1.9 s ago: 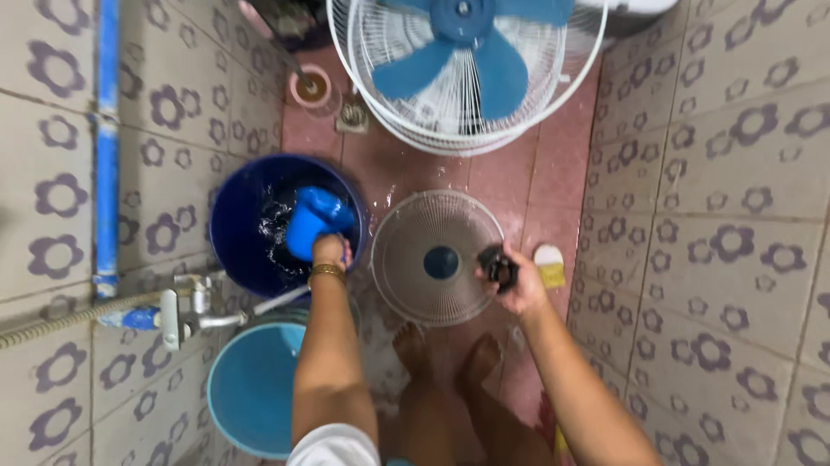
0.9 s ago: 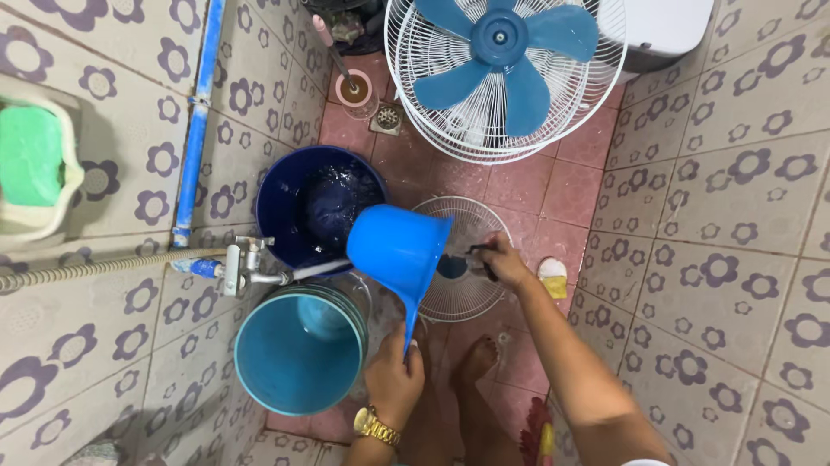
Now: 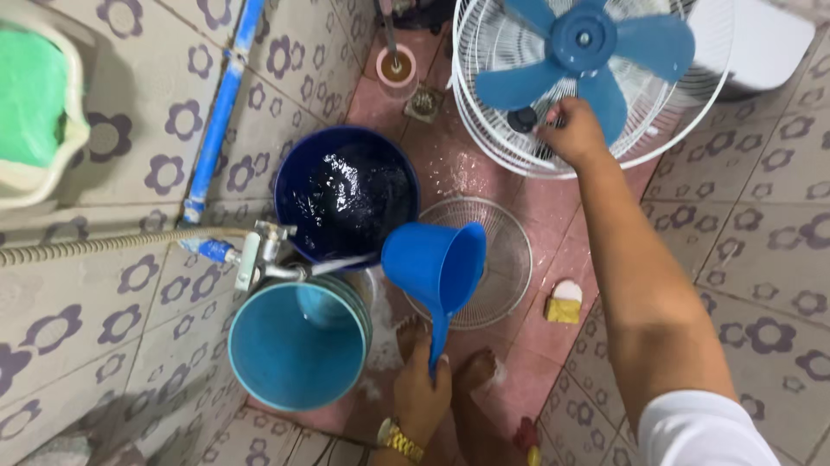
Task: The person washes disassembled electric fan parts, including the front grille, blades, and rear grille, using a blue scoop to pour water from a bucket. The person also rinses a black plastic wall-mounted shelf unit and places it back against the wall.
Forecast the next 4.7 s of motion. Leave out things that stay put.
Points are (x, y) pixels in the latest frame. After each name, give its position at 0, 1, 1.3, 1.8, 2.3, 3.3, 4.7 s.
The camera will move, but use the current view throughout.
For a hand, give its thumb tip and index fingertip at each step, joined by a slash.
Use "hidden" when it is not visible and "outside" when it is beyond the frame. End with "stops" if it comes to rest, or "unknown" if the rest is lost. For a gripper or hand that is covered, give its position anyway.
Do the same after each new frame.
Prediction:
blue plastic water scoop: (434, 269) (367, 222) (363, 215) (388, 229) (382, 233) (396, 268) (376, 241)
white front fan grille with blue center: (469, 263) (469, 263) (469, 263) (476, 274) (475, 273) (496, 295) (615, 388)
black fan lock ring: (558, 119) (549, 175) stops
left hand: (443, 360)/(429, 333) (387, 229)/(385, 227) (383, 220)/(385, 221) (401, 270)/(401, 271) (400, 286)/(398, 281) (403, 347)/(397, 329) (397, 287)/(391, 272)
right hand: (535, 139)/(552, 128) (506, 317)/(516, 308) (504, 310)/(523, 302) (505, 288)/(517, 279) (495, 288)/(516, 284) (523, 306)/(520, 305) (518, 414)/(522, 400)

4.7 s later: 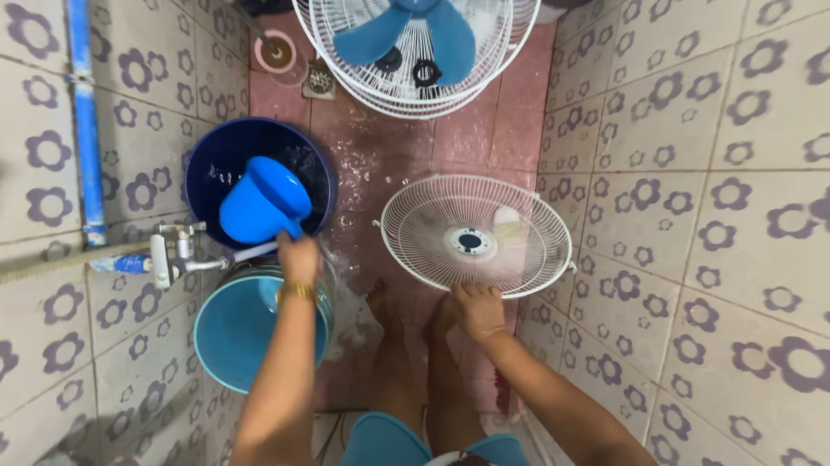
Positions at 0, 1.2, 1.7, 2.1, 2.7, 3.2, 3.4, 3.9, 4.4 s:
blue plastic water scoop: (265, 203) (336, 232) (350, 261) (358, 255) (281, 242) (247, 215) (256, 202) (266, 174) (265, 223)
white front fan grille with blue center: (475, 237) (452, 238) (463, 244) (458, 238) (488, 229) (472, 207) (468, 202) (463, 193) (424, 195)
left hand: (306, 238)/(296, 227) (365, 322)/(344, 292) (386, 368)/(372, 341) (392, 377)/(375, 341) (317, 266)/(312, 268) (294, 216)/(293, 217) (302, 201)/(299, 201) (301, 221)/(296, 220) (303, 292)/(288, 275)
right hand: (456, 307)/(456, 293) (475, 251)/(473, 231) (504, 245)/(501, 224) (496, 236)/(494, 224) (615, 239)/(604, 242) (596, 245)/(586, 248) (576, 237)/(567, 239) (555, 219)/(547, 221) (512, 189)/(506, 190)

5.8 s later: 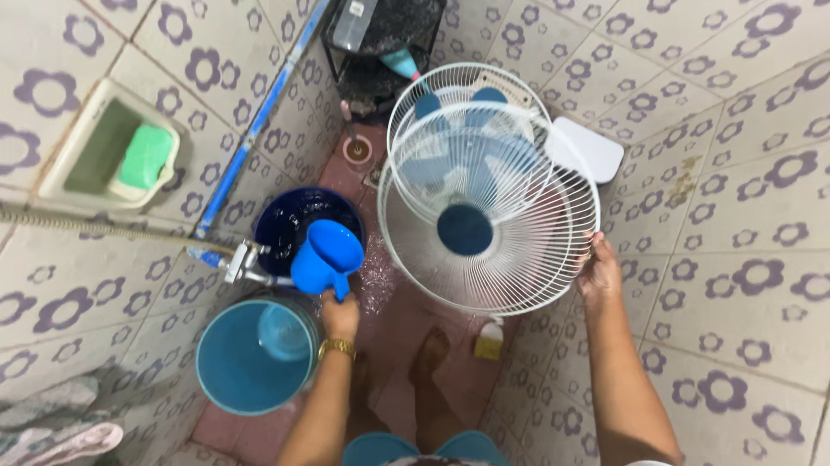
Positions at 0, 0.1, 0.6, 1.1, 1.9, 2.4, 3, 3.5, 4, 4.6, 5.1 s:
blue plastic water scoop: (327, 259) (330, 254) (341, 233) (348, 235) (352, 252) (346, 251) (345, 237) stops
white front fan grille with blue center: (485, 211) (482, 183) (482, 127) (481, 136) stops
yellow sponge with white soap: (489, 342) (489, 342) (489, 342) (489, 342) (489, 342) (489, 342) (476, 359) (466, 370) (469, 332) (473, 319) (488, 326)
left hand: (350, 295)/(343, 295) (353, 292)/(342, 290) (365, 281)/(357, 280) (370, 283)/(362, 283) (371, 297)/(364, 296) (380, 293)/(374, 289) (441, 356)/(438, 346) (430, 348)/(429, 340) (433, 347)/(425, 340) (448, 319)/(442, 315) (426, 332)/(423, 334)
right hand: (598, 232)/(588, 236) (591, 219)/(580, 217) (548, 185)/(541, 177) (536, 183)/(522, 180) (546, 301)/(544, 308) (503, 364)/(520, 368) (463, 358)/(491, 360) (464, 354)/(463, 364) (456, 340)/(491, 325) (460, 325)/(497, 293) (477, 329)/(508, 309)

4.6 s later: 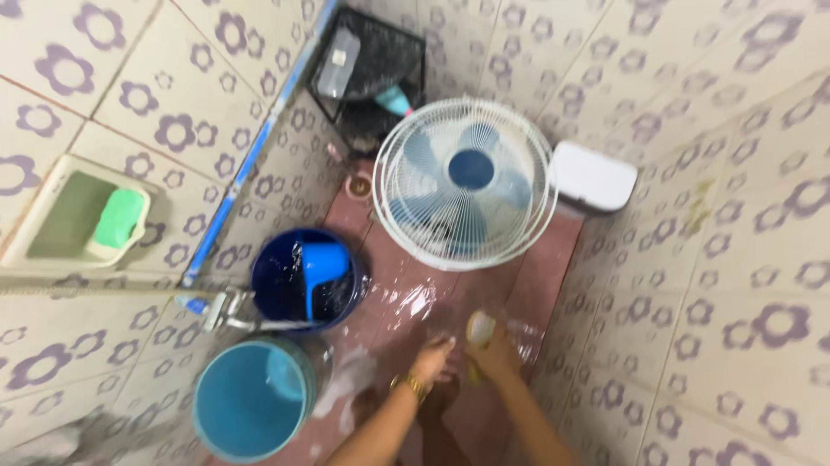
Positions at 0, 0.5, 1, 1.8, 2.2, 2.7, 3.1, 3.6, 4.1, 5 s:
yellow sponge with white soap: (479, 339) (507, 339) (495, 334) (545, 305) stops
black corner shelf tray with clear case: (372, 62) (372, 62) (372, 62) (372, 62) (372, 62) (372, 62) (364, 71) (390, 68) (387, 62) (360, 15)
left hand: (452, 340)/(449, 335) (439, 351)/(437, 353) (437, 341)/(439, 328) (430, 303)/(425, 309) (341, 175)/(345, 176) (328, 137)/(321, 138) (349, 145)/(338, 141) (367, 151)/(364, 141) (372, 136)/(356, 136) (340, 123)/(336, 117)
right hand: (463, 348)/(504, 309) (492, 346)/(527, 322) (483, 340)/(508, 329) (484, 297)/(489, 301) (455, 166)/(456, 168) (424, 50)/(429, 47) (390, 32)/(401, 38) (418, 22)/(419, 22) (425, 23)/(423, 27) outside

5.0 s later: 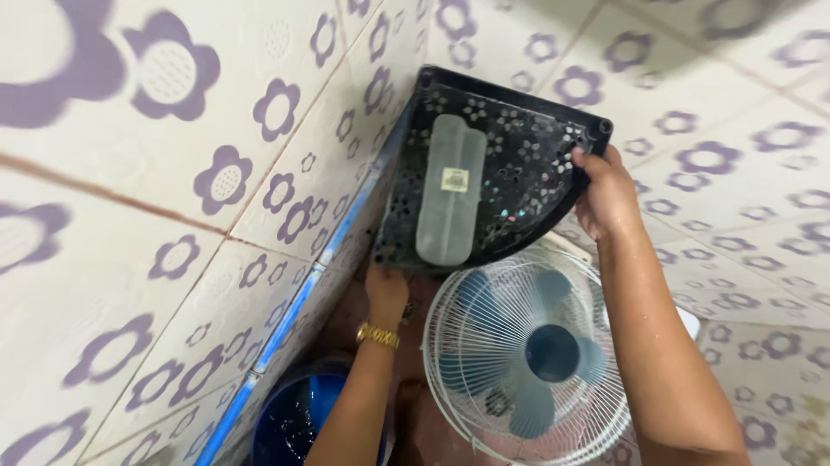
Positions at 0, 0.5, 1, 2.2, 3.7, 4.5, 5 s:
black corner shelf tray with clear case: (490, 175) (726, 423) outside outside hidden hidden hidden
black corner shelf with rods and bottles: (445, 277) (445, 277) (445, 277) (445, 277) (445, 277) (457, 213) (455, 224)
left hand: (392, 264)/(389, 247) (482, 454)/(480, 425) outside outside (397, 261)/(387, 245) (400, 284)/(395, 287) (414, 290)/(411, 288)
right hand: (580, 152)/(577, 141) outside outside outside (527, 245)/(521, 241) (521, 212)/(519, 208) (522, 231)/(523, 231)

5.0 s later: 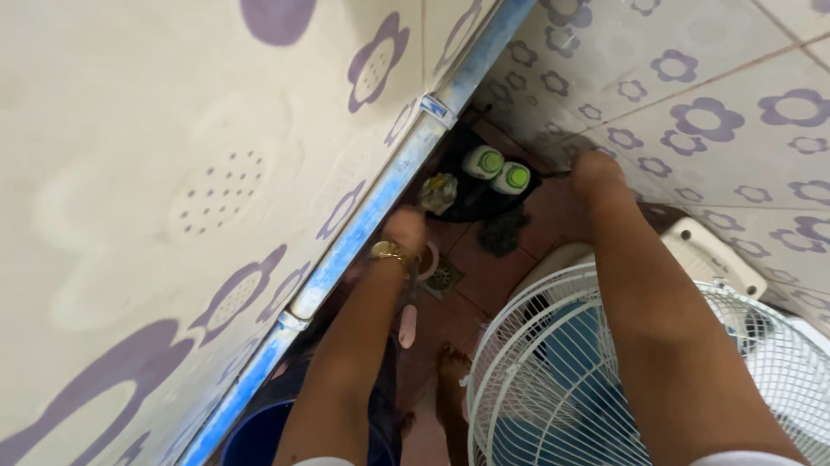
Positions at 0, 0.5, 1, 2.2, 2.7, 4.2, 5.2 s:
black corner shelf with rods and bottles: (477, 181) (479, 191) (482, 183) (478, 239) (492, 263) outside outside
left hand: (422, 224)/(421, 219) (424, 217)/(419, 213) (423, 199)/(419, 195) (415, 183)/(412, 179) (421, 204)/(416, 200) outside outside
right hand: (579, 168)/(582, 166) (572, 164)/(577, 158) (581, 147)/(589, 140) (602, 96)/(614, 90) (661, 140)/(672, 126) outside outside

